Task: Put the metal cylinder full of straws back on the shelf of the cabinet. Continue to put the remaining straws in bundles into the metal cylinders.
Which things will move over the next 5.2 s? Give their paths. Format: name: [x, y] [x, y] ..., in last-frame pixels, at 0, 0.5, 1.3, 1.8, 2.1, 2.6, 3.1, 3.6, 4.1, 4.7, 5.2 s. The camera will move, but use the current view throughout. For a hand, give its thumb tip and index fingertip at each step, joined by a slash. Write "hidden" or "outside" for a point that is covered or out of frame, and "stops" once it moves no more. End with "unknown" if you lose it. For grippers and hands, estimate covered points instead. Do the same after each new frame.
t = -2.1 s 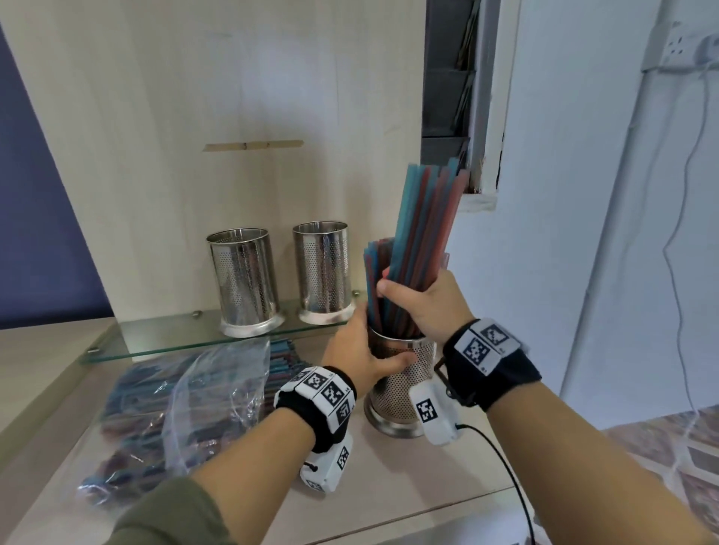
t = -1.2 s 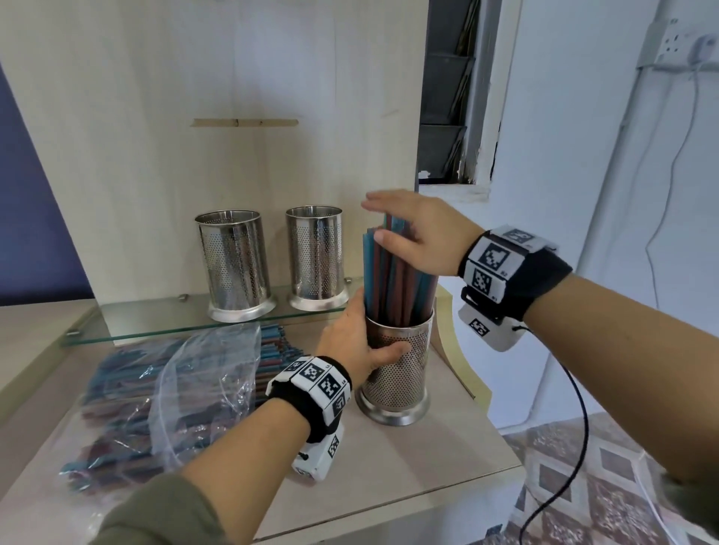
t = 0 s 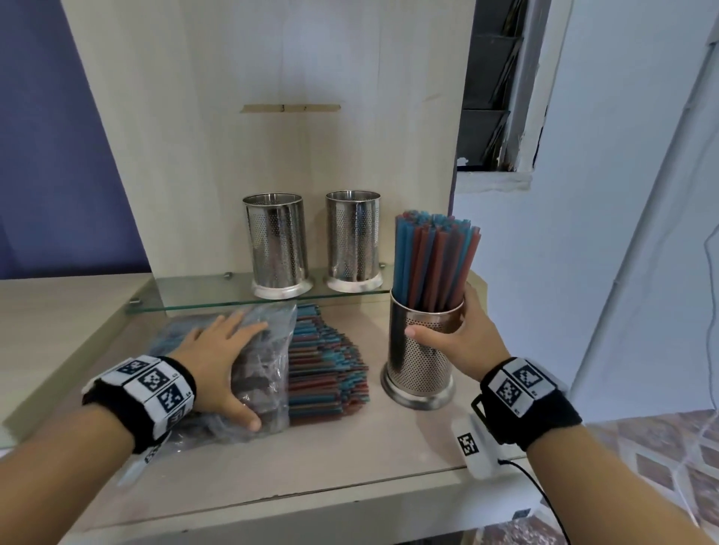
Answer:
perforated metal cylinder: [422, 351] [421, 256] [414, 241] [424, 233] stops
perforated metal cylinder: [354, 242] [354, 242] [354, 242] [354, 242] [354, 242] [378, 252] [423, 345] [418, 345] [423, 339] [428, 337] [433, 324]
bundle of red and blue straws: [436, 262] [449, 155] [430, 165] stops
bundle of red and blue straws: hidden hidden hidden hidden hidden hidden hidden hidden hidden [389, 310] [388, 294]
left hand: [263, 428]/[266, 320] [270, 433]/[272, 329] [269, 429]/[270, 331] [270, 430]/[269, 331] [270, 430]/[269, 331] [270, 428]/[268, 331] [274, 429]/[270, 329] [313, 393]/[309, 336] [331, 373]/[325, 352] [398, 319]/[401, 297] [398, 301]/[405, 270]
right hand: [405, 333]/[438, 281] [409, 231]/[454, 192] [406, 220]/[447, 194] [407, 207]/[468, 168] [332, 225]/[376, 177] [369, 250]/[415, 190] [420, 349]/[449, 274] [419, 349]/[446, 278] [426, 344]/[450, 278] [426, 344]/[453, 273] [418, 383]/[429, 370]

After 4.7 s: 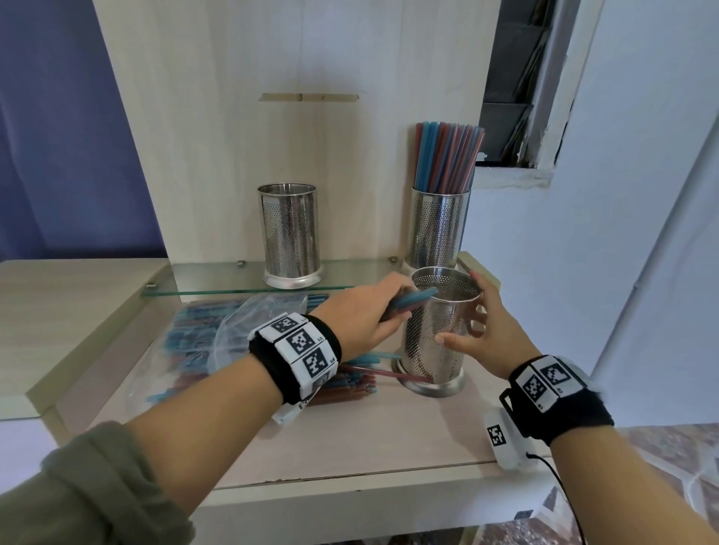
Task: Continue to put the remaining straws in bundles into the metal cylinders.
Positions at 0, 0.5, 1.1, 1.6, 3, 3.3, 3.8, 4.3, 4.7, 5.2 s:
perforated metal cylinder: [437, 331] [466, 310] stops
bundle of red and blue straws: [399, 303] [399, 287] [356, 234] [400, 218] [451, 327] [462, 298] [423, 282] [419, 292] [426, 319] [424, 347]
left hand: [408, 313]/[412, 291] [408, 295]/[417, 264] [377, 229]/[370, 195] [442, 189]/[416, 140] [396, 293]/[385, 263] [425, 241]/[415, 209] [412, 243]/[416, 222] [458, 170]/[450, 72] [457, 239]/[467, 175] [421, 263]/[433, 214]
right hand: [435, 339]/[466, 270] [426, 378]/[437, 366] [380, 361]/[382, 331] [374, 304]/[384, 308] [408, 352]/[414, 368] [401, 341]/[410, 314] [369, 335]/[395, 327] [380, 358]/[385, 352] [383, 369]/[391, 357] [385, 362]/[390, 350]

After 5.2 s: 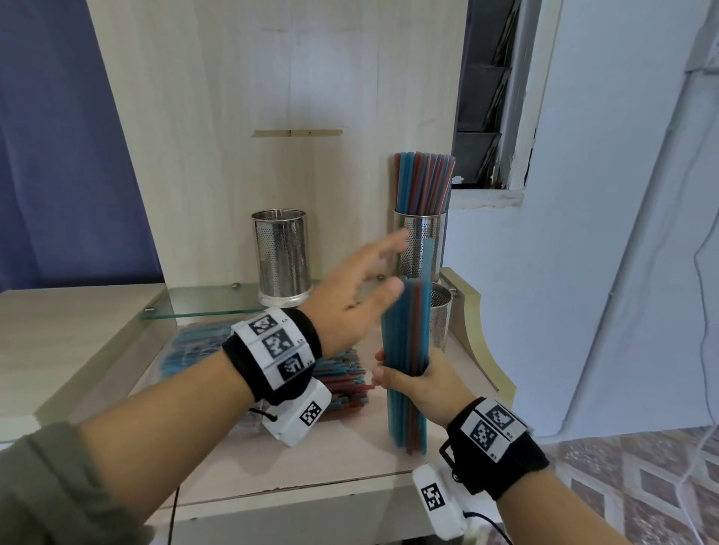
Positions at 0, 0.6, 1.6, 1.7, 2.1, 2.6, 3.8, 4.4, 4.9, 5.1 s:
perforated metal cylinder: [439, 320] [439, 320] [439, 320] [439, 320] [439, 320] [439, 320] [439, 320] [439, 320] [417, 336] [414, 336]
bundle of red and blue straws: [408, 354] [416, 355] [411, 350] [408, 347] [407, 339] [412, 334] [425, 335] [493, 247] [476, 212] [459, 238]
left hand: [398, 277]/[407, 234] [315, 391]/[308, 369] [382, 276]/[391, 271] [387, 276]/[395, 266] [391, 281]/[394, 257] [394, 204]/[374, 141] [444, 290]/[430, 198] [414, 269]/[394, 235] [436, 320]/[402, 281] [432, 323]/[405, 283]
right hand: [373, 369]/[377, 359] [384, 364]/[388, 351] [375, 360]/[380, 332] [371, 356]/[377, 341] [370, 364]/[374, 339] [379, 360]/[384, 349] [393, 358]/[407, 350] [442, 267]/[449, 258] [440, 217]/[443, 218] [421, 258]/[423, 255]

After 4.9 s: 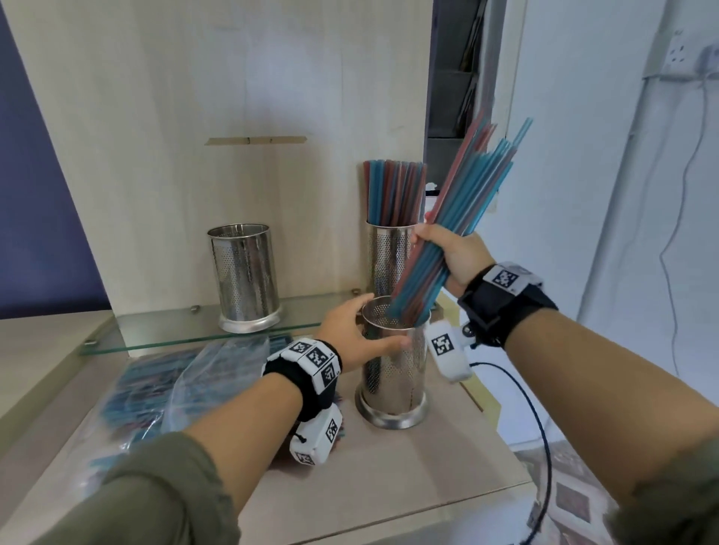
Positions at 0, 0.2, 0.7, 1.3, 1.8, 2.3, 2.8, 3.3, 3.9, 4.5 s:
perforated metal cylinder: [393, 364] [391, 365] [389, 377] [390, 377] [383, 374] [381, 378] [383, 376] [382, 379] [370, 378] [370, 378]
bundle of red and blue straws: [452, 225] [429, 250] [384, 279] [377, 292] [364, 306] stops
bundle of red and blue straws: hidden hidden hidden hidden hidden hidden hidden [348, 313] [372, 342] [399, 354]
left hand: [414, 343]/[376, 298] [410, 347]/[380, 301] [409, 361]/[382, 302] [410, 358]/[383, 304] [350, 386]/[326, 324] [290, 435]/[280, 388] [309, 395]/[303, 373] [357, 332]/[346, 321] [332, 306]/[351, 294] [285, 421]/[275, 394]
right hand: [413, 230]/[417, 231] [396, 274]/[398, 270] [372, 313]/[371, 307] [386, 274]/[386, 275] [391, 355]/[408, 302] [378, 358]/[407, 299] [380, 360]/[409, 300] [379, 364]/[410, 291] [340, 361]/[349, 372] [367, 371]/[377, 388]

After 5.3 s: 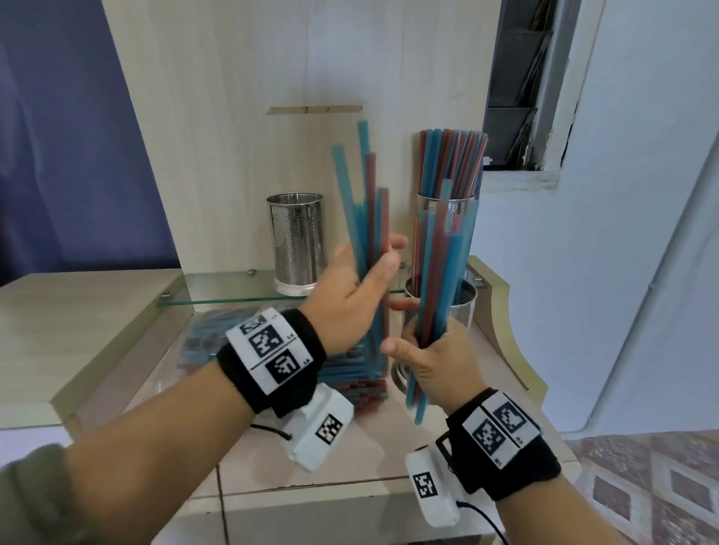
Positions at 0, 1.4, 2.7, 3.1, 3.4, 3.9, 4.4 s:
perforated metal cylinder: [447, 318] [447, 318] [447, 318] [447, 318] [447, 318] [447, 318] [459, 336]
bundle of red and blue straws: [438, 298] [443, 321] [440, 317] [435, 300] [434, 312] [562, 225] [500, 189]
left hand: [391, 251]/[406, 243] [330, 391]/[328, 361] [387, 225]/[397, 227] [423, 263]/[435, 239] [463, 232]/[439, 152] [425, 275]/[405, 244] [456, 318]/[422, 266]
right hand: [384, 338]/[393, 318] [411, 336]/[409, 337] [404, 330]/[402, 325] [391, 342]/[401, 331] [396, 348]/[399, 324] [494, 254]/[502, 239] [453, 211]/[458, 207]

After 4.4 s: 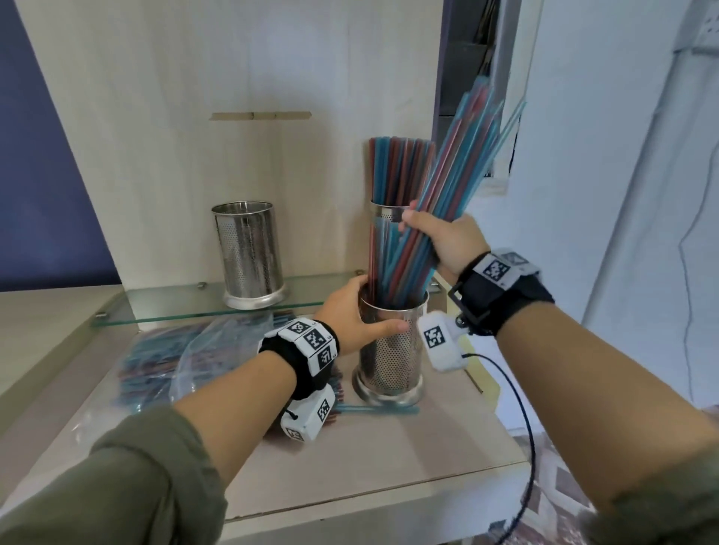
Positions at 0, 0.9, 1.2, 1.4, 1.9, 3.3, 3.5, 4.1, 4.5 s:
bundle of red and blue straws: [444, 197] [420, 229] [420, 232] [408, 254] [406, 263] [404, 272] stops
left hand: [407, 326]/[375, 275] [405, 331]/[375, 278] [405, 332]/[377, 283] [406, 333]/[377, 284] [405, 333]/[376, 285] [365, 374]/[353, 309] [327, 403]/[323, 385] [273, 377]/[266, 374] [299, 417]/[284, 368]
right hand: [399, 219]/[404, 215] [379, 258]/[408, 232] [388, 232]/[434, 195] [384, 243]/[407, 221] [387, 231]/[417, 171] [384, 334]/[413, 274] [375, 336]/[405, 280] [380, 336]/[412, 288] [381, 338]/[414, 287]

